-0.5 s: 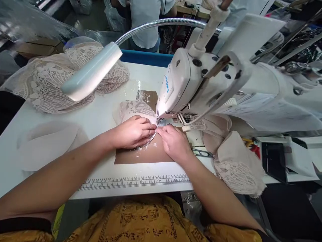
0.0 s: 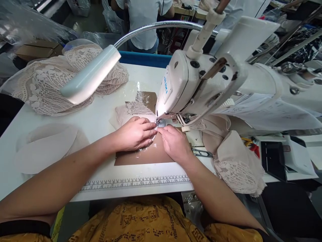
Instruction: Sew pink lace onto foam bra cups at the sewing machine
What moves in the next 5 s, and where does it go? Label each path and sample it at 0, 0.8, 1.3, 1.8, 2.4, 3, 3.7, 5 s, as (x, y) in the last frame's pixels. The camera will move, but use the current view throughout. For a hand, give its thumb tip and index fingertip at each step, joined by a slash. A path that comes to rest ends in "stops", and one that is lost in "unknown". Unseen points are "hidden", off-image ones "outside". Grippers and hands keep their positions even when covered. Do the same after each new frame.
foam bra cup with pink lace: (137, 120) (136, 121) (134, 121) (133, 121) (133, 120) (132, 119) (127, 115) (119, 111)
foam bra cup with pink lace: (49, 150) (49, 150) (49, 150) (49, 150) (49, 150) (49, 150) (49, 150) (71, 192)
left hand: (153, 140)/(157, 132) (154, 137)/(156, 128) (152, 142)/(151, 138) (153, 139)/(152, 137) (151, 138)/(156, 131) (151, 138)/(155, 133) (146, 124)/(151, 119) (72, 168)/(72, 162)
right hand: (165, 134)/(156, 129) (165, 135)/(156, 129) (164, 135)/(159, 129) (157, 137)/(154, 138) (163, 136)/(156, 131) (164, 136)/(156, 132) (163, 134)/(156, 128) (161, 136)/(155, 131)

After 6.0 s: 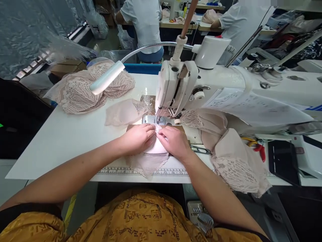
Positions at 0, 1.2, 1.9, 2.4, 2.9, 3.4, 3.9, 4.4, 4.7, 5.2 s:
foam bra cup with pink lace: (150, 149) (143, 140) (142, 135) (141, 133) (140, 132) (141, 131) (142, 130) (142, 125) (142, 124) (142, 122)
left hand: (153, 139)/(156, 134) (146, 134)/(156, 123) (151, 134)/(153, 131) (148, 130)/(151, 127) (149, 133)/(159, 129) (150, 133)/(159, 127) (152, 130)/(159, 126) (151, 128)/(158, 122) (150, 134)/(154, 123) (148, 129)/(146, 132)
right hand: (159, 135)/(158, 137) (161, 132)/(158, 128) (165, 132)/(158, 129) (164, 133)/(156, 131) (165, 130)/(159, 127) (163, 131)/(157, 127) (163, 131)/(157, 127) (163, 131)/(157, 126) (163, 132)/(158, 128) (163, 133)/(157, 132)

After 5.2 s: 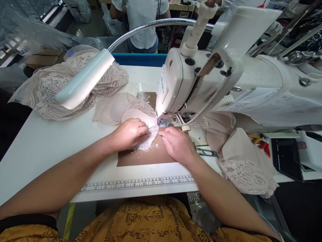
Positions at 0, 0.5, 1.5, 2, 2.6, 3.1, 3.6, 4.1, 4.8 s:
left hand: (148, 134)/(145, 137) (150, 141)/(153, 131) (149, 143)/(155, 133) (147, 148)/(155, 136) (146, 150)/(154, 145) (146, 150)/(155, 144) (146, 151)/(154, 143) (154, 136)/(157, 132) (152, 135)/(158, 130)
right hand: (165, 137)/(158, 135) (165, 138)/(156, 132) (168, 137)/(158, 130) (163, 142)/(154, 142) (166, 143)/(155, 143) (164, 146)/(154, 145) (163, 146)/(155, 145) (163, 147)/(157, 147) (163, 139)/(158, 137)

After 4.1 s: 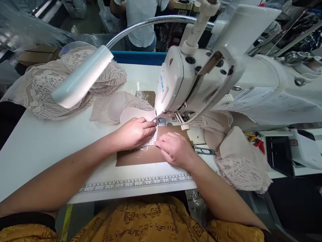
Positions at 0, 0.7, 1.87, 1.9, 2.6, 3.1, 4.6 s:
foam bra cup with pink lace: (139, 122) (139, 120) (136, 117) (136, 117) (144, 136) (141, 133) (136, 124)
left hand: (153, 135)/(156, 131) (151, 135)/(157, 130) (149, 129)/(154, 121) (149, 129)/(154, 121) (153, 138)/(157, 130) (152, 150)/(155, 134) (152, 136)/(156, 130)
right hand: (162, 146)/(156, 147) (162, 139)/(157, 136) (166, 134)/(158, 127) (167, 134)/(158, 127) (165, 135)/(158, 132) (167, 135)/(158, 132) (160, 138)/(156, 134)

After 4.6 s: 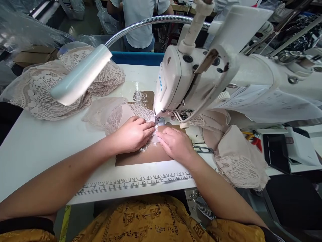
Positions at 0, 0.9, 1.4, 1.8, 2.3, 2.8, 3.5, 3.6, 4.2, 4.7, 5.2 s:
foam bra cup with pink lace: (135, 124) (128, 118) (130, 149) (132, 148) (132, 165) (134, 170) (133, 169) (133, 169) (135, 171) (140, 170) (141, 171)
dark metal thread snips: (202, 149) (202, 149) (189, 148) (189, 142) (169, 145) (153, 130) (145, 141) (145, 141) (146, 140) (153, 140) (155, 144)
left hand: (151, 135)/(155, 129) (147, 129)/(149, 116) (138, 182)/(152, 169) (132, 131)/(134, 116) (140, 146)/(137, 145) (141, 150)/(143, 148) (142, 148)/(140, 149) (143, 148)/(139, 149) (145, 151)/(136, 153) (130, 149)/(141, 136) (123, 156)/(128, 146)
right hand: (160, 138)/(155, 134) (158, 134)/(154, 127) (195, 153)/(186, 144) (199, 149)/(186, 141) (160, 151)/(155, 139) (151, 132)/(148, 135) (143, 145)/(142, 142) (143, 144)/(142, 142) (143, 142)/(142, 143) (145, 147)/(148, 145) (145, 147)/(148, 150)

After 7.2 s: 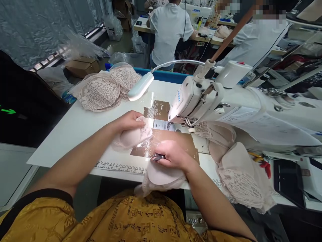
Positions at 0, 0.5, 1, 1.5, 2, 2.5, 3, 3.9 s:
foam bra cup with pink lace: (132, 135) (136, 146) (138, 148) (140, 149) (141, 150) (134, 144) (139, 146) (140, 147)
dark metal thread snips: (158, 157) (164, 137) (167, 135) (163, 137) (163, 136) (160, 144) (164, 136) (160, 136)
left hand: (147, 125)/(144, 126) (155, 134)/(155, 134) (159, 139)/(155, 140) (158, 140)/(160, 142) (160, 141)/(160, 145) (140, 133)/(139, 132) (155, 139)/(153, 136) (158, 138)/(156, 141)
right hand: (154, 158)/(158, 160) (158, 137)/(160, 141) (160, 137)/(159, 136) (160, 139)/(157, 135) (160, 136)/(159, 136) (156, 143)/(161, 150) (157, 137)/(159, 141) (157, 138)/(156, 136)

